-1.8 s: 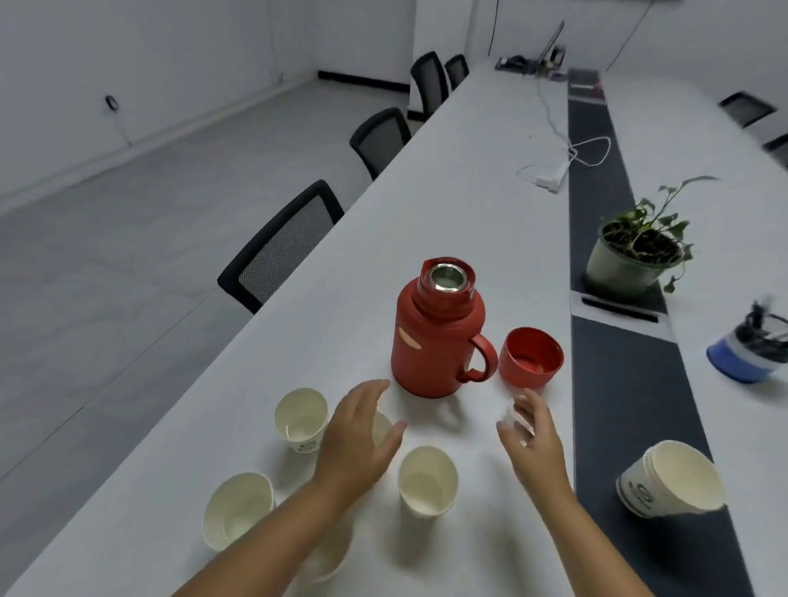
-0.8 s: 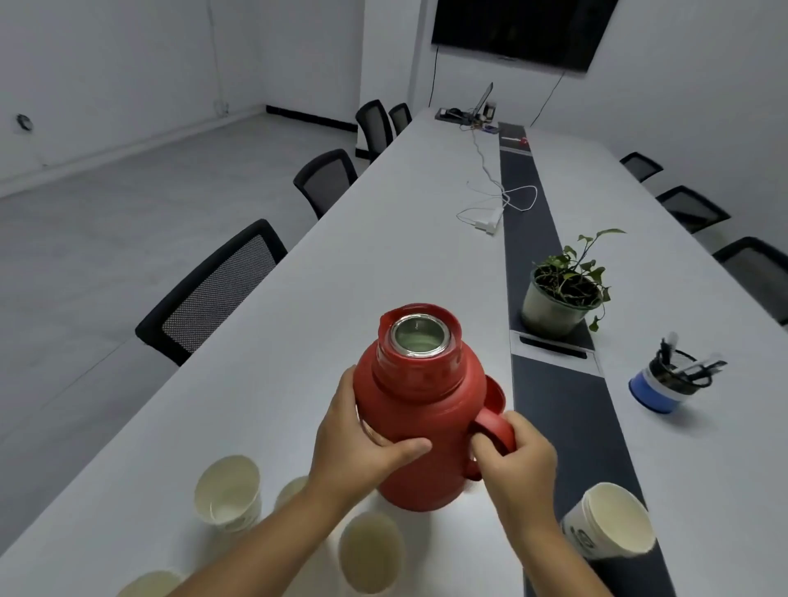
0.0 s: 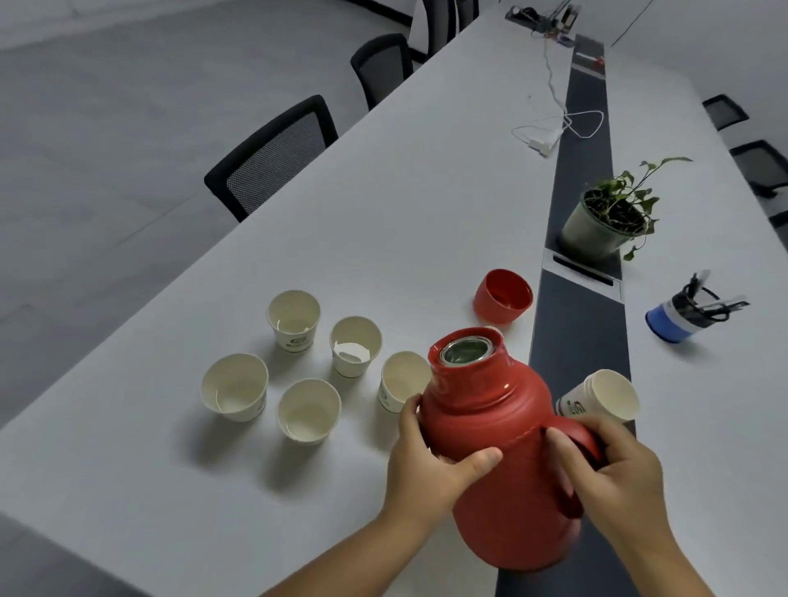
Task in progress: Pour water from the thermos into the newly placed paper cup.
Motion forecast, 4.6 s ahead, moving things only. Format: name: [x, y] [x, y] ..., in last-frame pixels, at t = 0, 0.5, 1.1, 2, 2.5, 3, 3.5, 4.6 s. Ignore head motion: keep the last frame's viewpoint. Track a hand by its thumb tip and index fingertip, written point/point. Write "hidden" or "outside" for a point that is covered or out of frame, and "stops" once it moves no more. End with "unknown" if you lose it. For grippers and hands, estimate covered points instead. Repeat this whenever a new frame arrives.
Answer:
red thermos: [499, 449] [495, 474] [499, 474] [501, 469] [503, 470] [506, 473] [507, 472] [507, 433]
left hand: [505, 458]/[430, 387] [483, 474]/[431, 431] [482, 477]/[442, 447] [479, 471]/[447, 451] [478, 469]/[446, 450] [477, 468]/[449, 450] [477, 468]/[448, 450] [508, 493]/[444, 398]
right hand: [550, 440]/[555, 430] [522, 449]/[530, 445] [520, 444]/[530, 442] [514, 433]/[527, 435] [512, 429]/[525, 433] [513, 426]/[524, 429] [511, 425]/[525, 428] [572, 486]/[581, 468]

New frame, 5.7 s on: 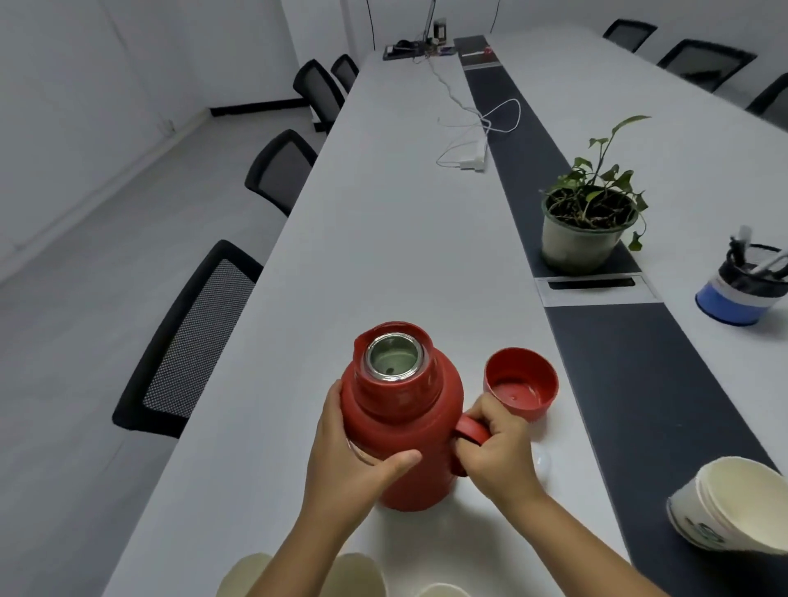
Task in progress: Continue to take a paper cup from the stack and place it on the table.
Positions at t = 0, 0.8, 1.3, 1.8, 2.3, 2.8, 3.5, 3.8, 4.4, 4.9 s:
stack of white paper cups: [729, 507] [729, 507] [729, 507] [726, 512] [736, 570] outside outside [785, 528] [712, 470] [712, 470]
left hand: [422, 463]/[365, 375] [518, 517]/[479, 454] [702, 543]/[608, 449] [702, 545]/[661, 473] [736, 574]/[654, 477] outside/[726, 527] outside/[734, 536] outside/[711, 475] [671, 499]/[599, 442] outside
right hand: [465, 442]/[472, 435] [611, 498]/[612, 469] [705, 506]/[684, 473] [712, 537]/[701, 524] [725, 557]/[707, 537] [767, 584]/[762, 584] outside outside outside outside

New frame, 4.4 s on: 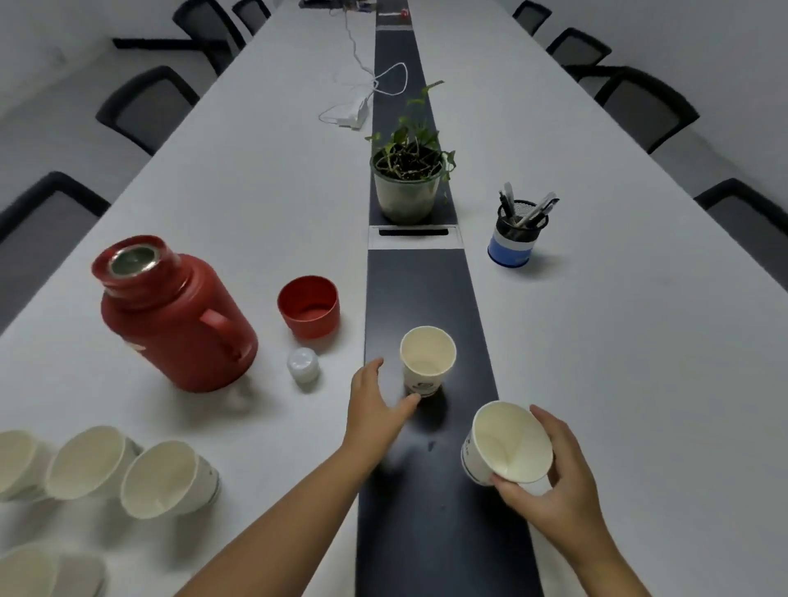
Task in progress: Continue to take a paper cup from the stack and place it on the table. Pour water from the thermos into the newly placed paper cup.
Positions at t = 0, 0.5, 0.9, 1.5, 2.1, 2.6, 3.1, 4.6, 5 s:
red thermos: [180, 320] [180, 320] [180, 320] [180, 320] [180, 320] [180, 320] [172, 322] outside outside
white paper cup: [506, 444] [220, 596] outside [147, 586] [150, 595] [153, 576] stops
left hand: [421, 395]/[385, 358] outside outside [57, 580]/[68, 540] [117, 539]/[121, 500] [175, 363]/[131, 318] [169, 363]/[149, 287] outside outside/[247, 592]
right hand: [496, 489]/[528, 413] outside/[277, 511] outside/[205, 512] outside/[248, 511] outside/[227, 531] [278, 391]/[286, 355] [248, 353]/[255, 356] outside [303, 594]/[290, 585]

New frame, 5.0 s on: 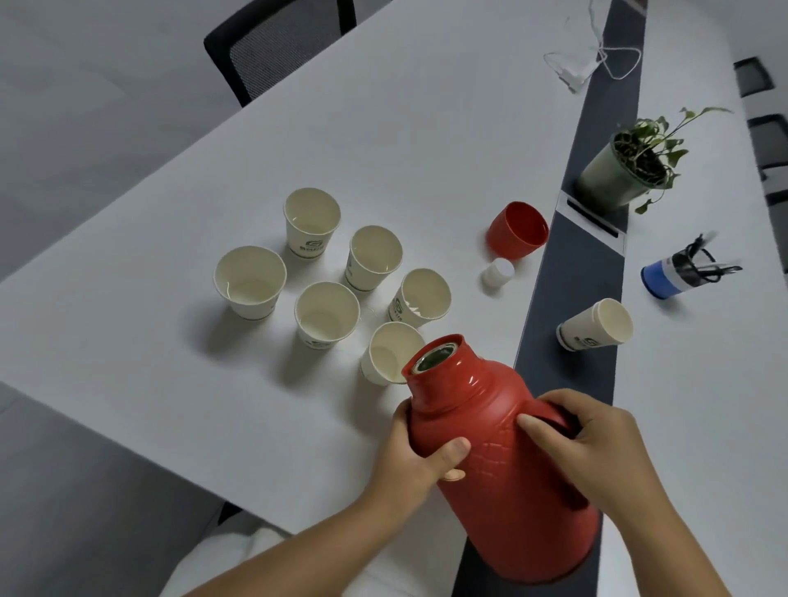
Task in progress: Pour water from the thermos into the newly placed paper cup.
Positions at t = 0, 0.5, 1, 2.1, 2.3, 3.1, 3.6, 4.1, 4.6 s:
red thermos: [502, 458] [510, 455] [514, 455] [510, 459] [510, 458] [508, 454] [508, 456] [499, 446] [530, 396]
left hand: [470, 442]/[435, 401] [473, 436]/[441, 408] [472, 435]/[442, 410] [466, 430]/[439, 406] [466, 431]/[439, 407] [465, 428]/[438, 405] [463, 428]/[434, 406] [481, 460]/[435, 392] [515, 436]/[481, 326]
right hand: [520, 422]/[528, 412] [519, 410]/[528, 398] [517, 406]/[525, 398] [510, 401]/[517, 397] [510, 401]/[517, 394] [509, 397]/[515, 390] [506, 397]/[511, 391] [528, 427]/[537, 422] [557, 433]/[578, 426]

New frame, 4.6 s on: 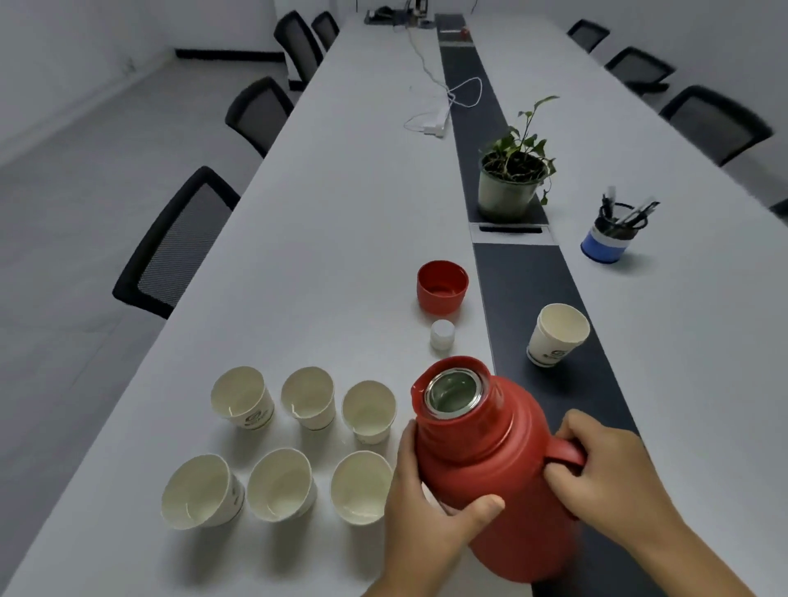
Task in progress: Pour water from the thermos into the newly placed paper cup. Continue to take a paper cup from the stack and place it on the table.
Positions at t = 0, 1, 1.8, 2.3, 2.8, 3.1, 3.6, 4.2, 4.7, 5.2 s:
red thermos: [492, 468] [352, 295] stops
white paper cup: hidden hidden hidden hidden hidden hidden [635, 329] [700, 346] [661, 388] [657, 410]
stack of white paper cups: [558, 335] [558, 335] [558, 335] [558, 335] [563, 345] [577, 351] [621, 354] [562, 391] [562, 324] [566, 325]
left hand: [508, 514]/[426, 412] [361, 325]/[323, 262] [388, 354]/[374, 317] [517, 382]/[495, 350] [558, 390]/[543, 341] [573, 397]/[549, 356] [604, 405]/[549, 340] [547, 442]/[522, 408] [546, 367]/[521, 331] [534, 393]/[503, 353]
right hand: [562, 475]/[567, 465] [399, 323]/[405, 316] [457, 346]/[462, 323] [554, 367]/[551, 346] [567, 373]/[569, 362] [584, 369]/[581, 356] [639, 366]/[639, 362] [701, 354]/[723, 366] [613, 427]/[677, 386] [611, 447]/[662, 404]

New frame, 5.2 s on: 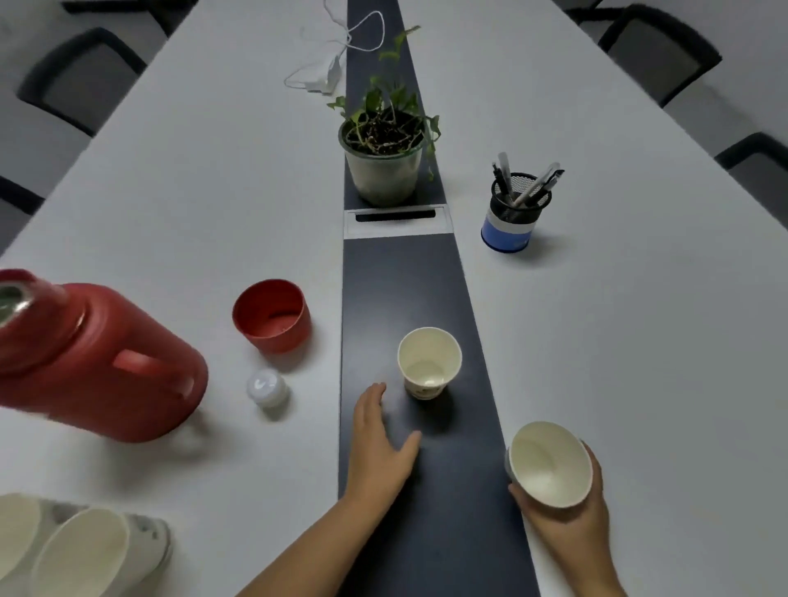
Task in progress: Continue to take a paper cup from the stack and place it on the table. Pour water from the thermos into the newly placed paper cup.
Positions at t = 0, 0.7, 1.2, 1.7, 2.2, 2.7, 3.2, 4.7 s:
red thermos: [94, 359] [94, 359] [94, 359] [94, 359] [111, 367] [99, 369] outside outside
white paper cup: [549, 465] [285, 504] [277, 497] [257, 528] stops
left hand: [417, 434]/[382, 384] outside outside outside/[140, 568] [126, 397]/[73, 341] [101, 418]/[68, 327] outside outside/[340, 585]
right hand: [507, 499]/[565, 442] [270, 550]/[306, 465] [266, 539]/[304, 459] [342, 495]/[336, 458] [203, 375]/[218, 361] [230, 379]/[226, 383] [278, 444]/[205, 459] outside

